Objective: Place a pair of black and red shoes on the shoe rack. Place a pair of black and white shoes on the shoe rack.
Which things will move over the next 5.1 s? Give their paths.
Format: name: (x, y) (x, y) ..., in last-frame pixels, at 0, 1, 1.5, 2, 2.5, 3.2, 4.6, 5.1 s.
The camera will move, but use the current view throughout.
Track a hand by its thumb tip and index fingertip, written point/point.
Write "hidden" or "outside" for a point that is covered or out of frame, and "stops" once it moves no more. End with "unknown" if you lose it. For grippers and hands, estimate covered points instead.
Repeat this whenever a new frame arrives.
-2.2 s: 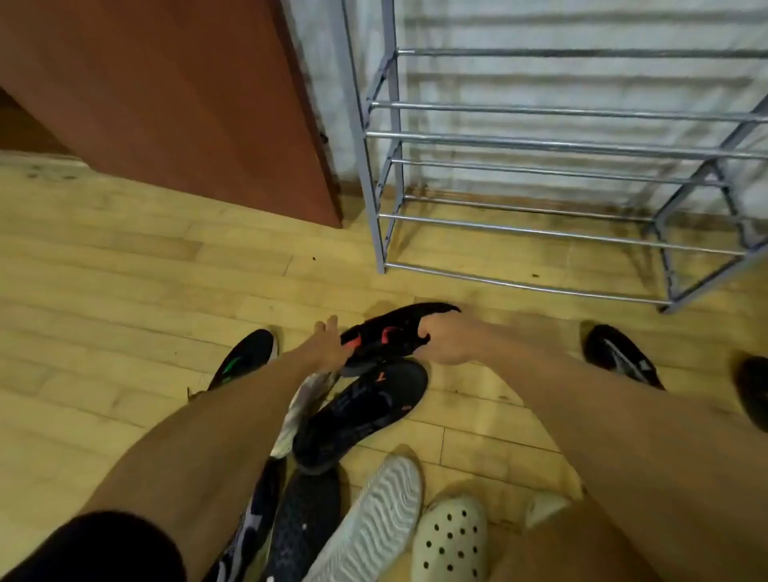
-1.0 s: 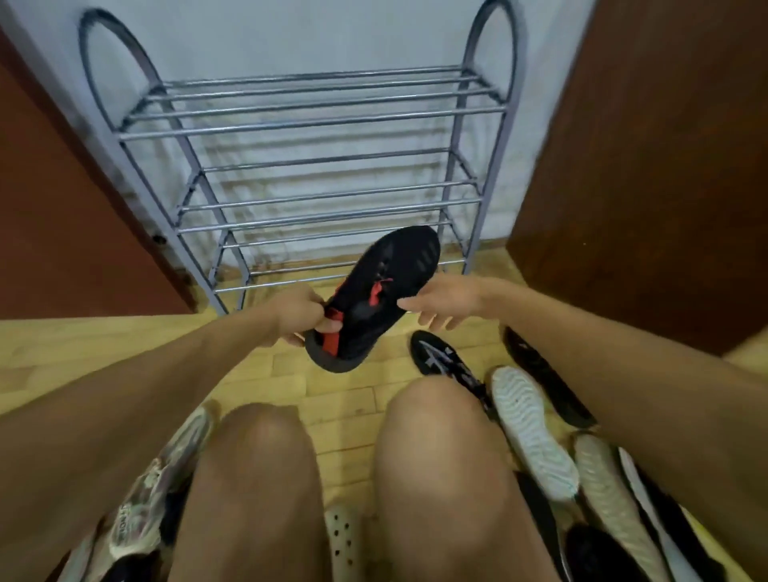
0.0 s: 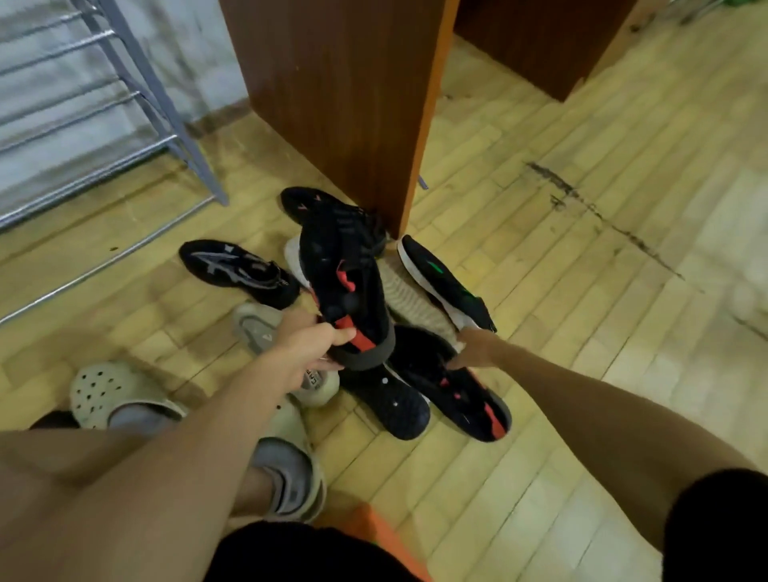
black and red shoe: (346, 286) (297, 300) (211, 271) (125, 215) (117, 206) (111, 207) stops
black and red shoe: (451, 384) (407, 330) (281, 251) (178, 197) (163, 184) (156, 184) stops
black and white patterned shoe: (239, 271) (239, 271) (239, 271) (239, 271) (239, 271) (239, 271) outside outside
left hand: (355, 335)/(349, 319) (311, 345)/(301, 335) (227, 301)/(219, 298) (141, 239)/(135, 241) (122, 228)/(119, 227) (207, 263)/(205, 270) outside outside
right hand: (447, 366)/(460, 343) (434, 383)/(427, 337) (322, 282)/(321, 261) (209, 222)/(212, 209) (191, 204)/(196, 192) (255, 264)/(270, 248) outside outside

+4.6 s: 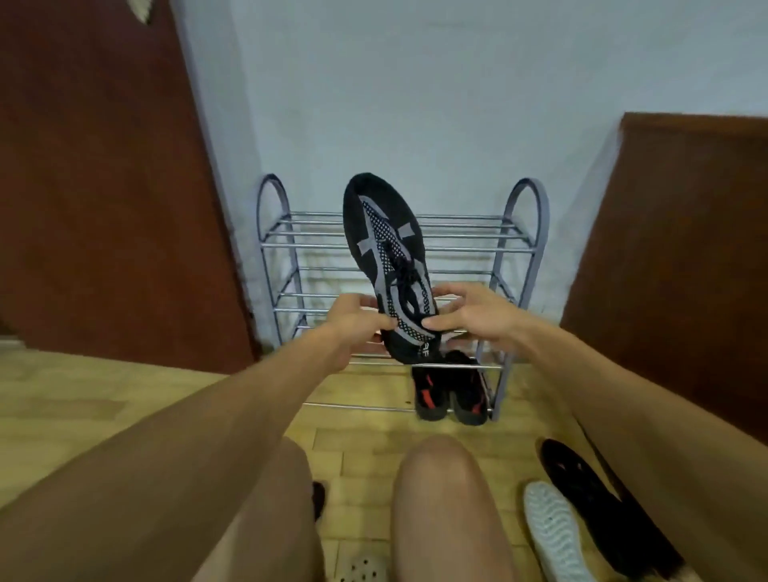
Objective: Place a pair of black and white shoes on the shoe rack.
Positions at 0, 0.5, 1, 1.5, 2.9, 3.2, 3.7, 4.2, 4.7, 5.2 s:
black and white patterned shoe: (391, 266) (254, 346) (233, 486) (215, 562) (322, 453) (318, 462) (354, 435) (375, 388) (370, 380) (370, 378)
black and white patterned shoe: hidden outside outside outside outside (186, 509) (307, 432) (340, 379) stops
left hand: (396, 328)/(389, 313) (240, 384)/(231, 381) outside outside outside (185, 562)/(178, 560) (302, 467)/(300, 464) (335, 401)/(332, 400) (330, 385)/(327, 389) (282, 434)/(273, 437)
right hand: (424, 328)/(418, 302) (267, 395)/(270, 381) (236, 527)/(250, 509) outside (324, 479)/(333, 465) (320, 487)/(328, 474) (355, 454)/(361, 449) (377, 401)/(379, 403) (373, 391)/(376, 394) (332, 411)/(336, 408)

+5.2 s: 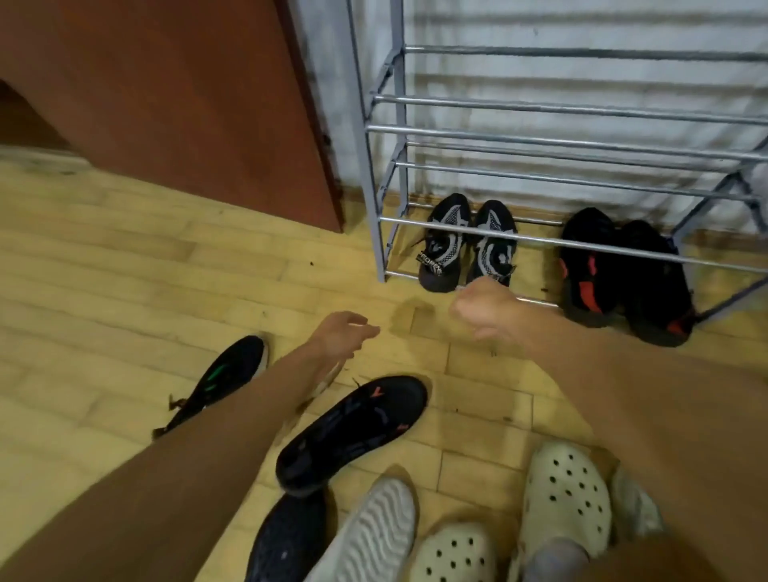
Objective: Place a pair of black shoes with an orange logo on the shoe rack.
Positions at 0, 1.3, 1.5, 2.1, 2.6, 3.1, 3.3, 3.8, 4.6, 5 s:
black shoe with orange logo: (352, 431) (355, 431) (353, 447) (449, 227) outside outside outside outside outside outside
left hand: (378, 328)/(365, 325) (315, 465)/(296, 451) (318, 478)/(304, 472) (377, 360)/(368, 332) outside outside outside outside outside/(744, 498) outside
right hand: (454, 308)/(457, 300) (399, 454)/(403, 444) (398, 462)/(400, 461) (431, 322)/(435, 304) outside outside outside outside outside outside

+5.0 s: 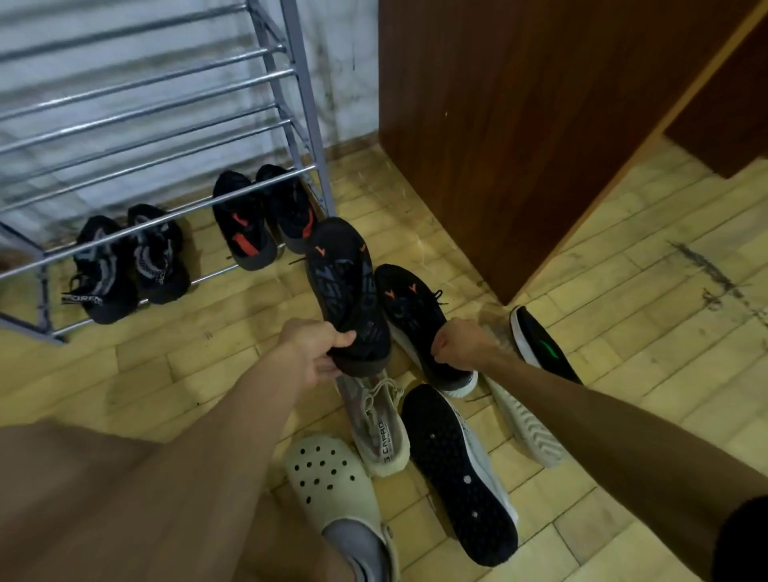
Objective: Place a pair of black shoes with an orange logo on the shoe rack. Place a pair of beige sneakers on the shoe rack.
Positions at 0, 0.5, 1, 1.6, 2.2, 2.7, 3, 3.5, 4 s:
black shoe with orange logo: (347, 295) (326, 324) (306, 286) (208, 188) (214, 166) (209, 159) stops
black shoe with orange logo: (420, 325) (421, 327) (379, 285) (278, 168) (268, 146) stops
beige sneaker: (374, 418) (374, 418) (374, 418) (374, 418) (374, 418) (374, 418) (374, 418) (367, 402) (342, 365)
left hand: (360, 342)/(349, 335) (320, 375)/(316, 363) (300, 347)/(291, 335) (198, 219)/(191, 219) (202, 172)/(199, 181) (331, 257)/(310, 258) (370, 382)/(361, 356) (356, 402)/(350, 385) (328, 384)/(329, 399)
right hand: (438, 351)/(439, 354) (456, 362)/(460, 353) (416, 336)/(411, 317) (294, 185)/(301, 180) (285, 165)/(295, 165) (380, 266)/(389, 252) (411, 362)/(420, 349) (373, 434)/(391, 427) (371, 406)/(371, 379)

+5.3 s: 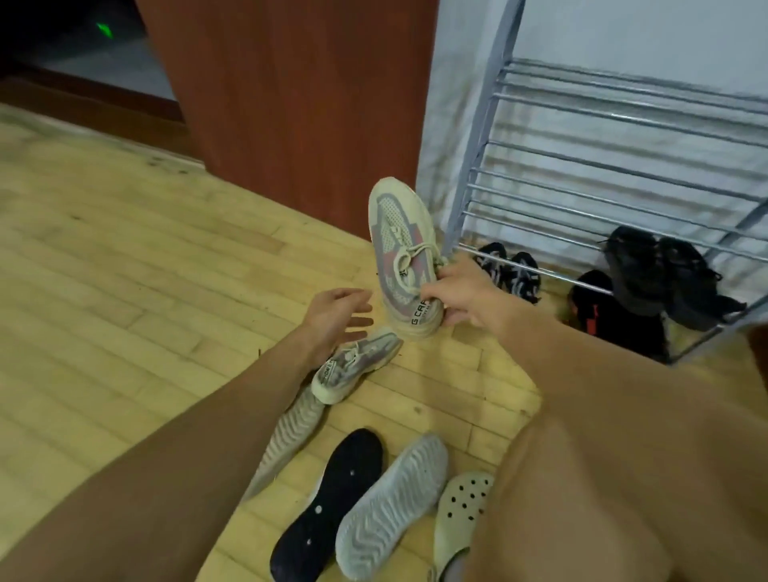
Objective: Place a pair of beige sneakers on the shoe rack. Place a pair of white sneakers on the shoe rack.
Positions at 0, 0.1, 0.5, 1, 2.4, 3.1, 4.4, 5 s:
beige sneaker: (404, 257) (395, 289) (397, 334) (417, 344) (550, 246) (554, 237) stops
beige sneaker: (355, 366) (355, 366) (355, 366) (358, 369) (513, 235) (513, 227) stops
white sneaker: (392, 505) (392, 505) (392, 505) (392, 505) hidden hidden (397, 508) (360, 439)
left hand: (370, 293)/(370, 298) (347, 327)/(350, 329) (344, 366)/(332, 360) (345, 383)/(325, 365) (519, 248)/(502, 243) (508, 237)/(490, 236) (382, 551)/(367, 538) (354, 501)/(345, 472)
right hand: (419, 297)/(420, 289) (406, 323)/(410, 315) (417, 348)/(423, 342) (443, 353)/(445, 350) (562, 256)/(567, 255) (566, 262)/(564, 263) (429, 441)/(425, 421) (425, 447)/(424, 434)

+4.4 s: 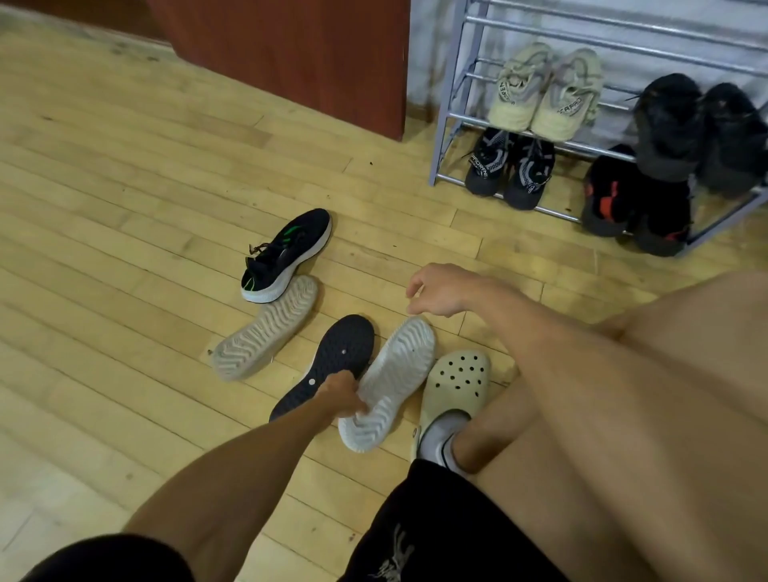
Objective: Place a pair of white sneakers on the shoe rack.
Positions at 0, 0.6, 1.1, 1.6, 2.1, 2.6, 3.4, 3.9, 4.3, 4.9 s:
white sneaker: (388, 383) (349, 322) (355, 352) (410, 214) outside outside (704, 320) (668, 322) (677, 313) (764, 139)
white sneaker: hidden hidden hidden hidden (741, 423) (741, 423) (727, 388) (668, 402) (691, 408) outside
left hand: (369, 413)/(355, 403) (340, 371)/(332, 347) (334, 370)/(320, 366) (404, 254)/(403, 257) outside outside (714, 352)/(708, 347) (683, 346)/(678, 335) (705, 338)/(682, 328) outside/(767, 164)
right hand: (406, 307)/(405, 292) (403, 314)/(405, 306) (420, 309)/(417, 303) (443, 234)/(470, 253) outside outside (719, 433)/(741, 419) (668, 422)/(678, 438) (694, 435)/(710, 442) outside

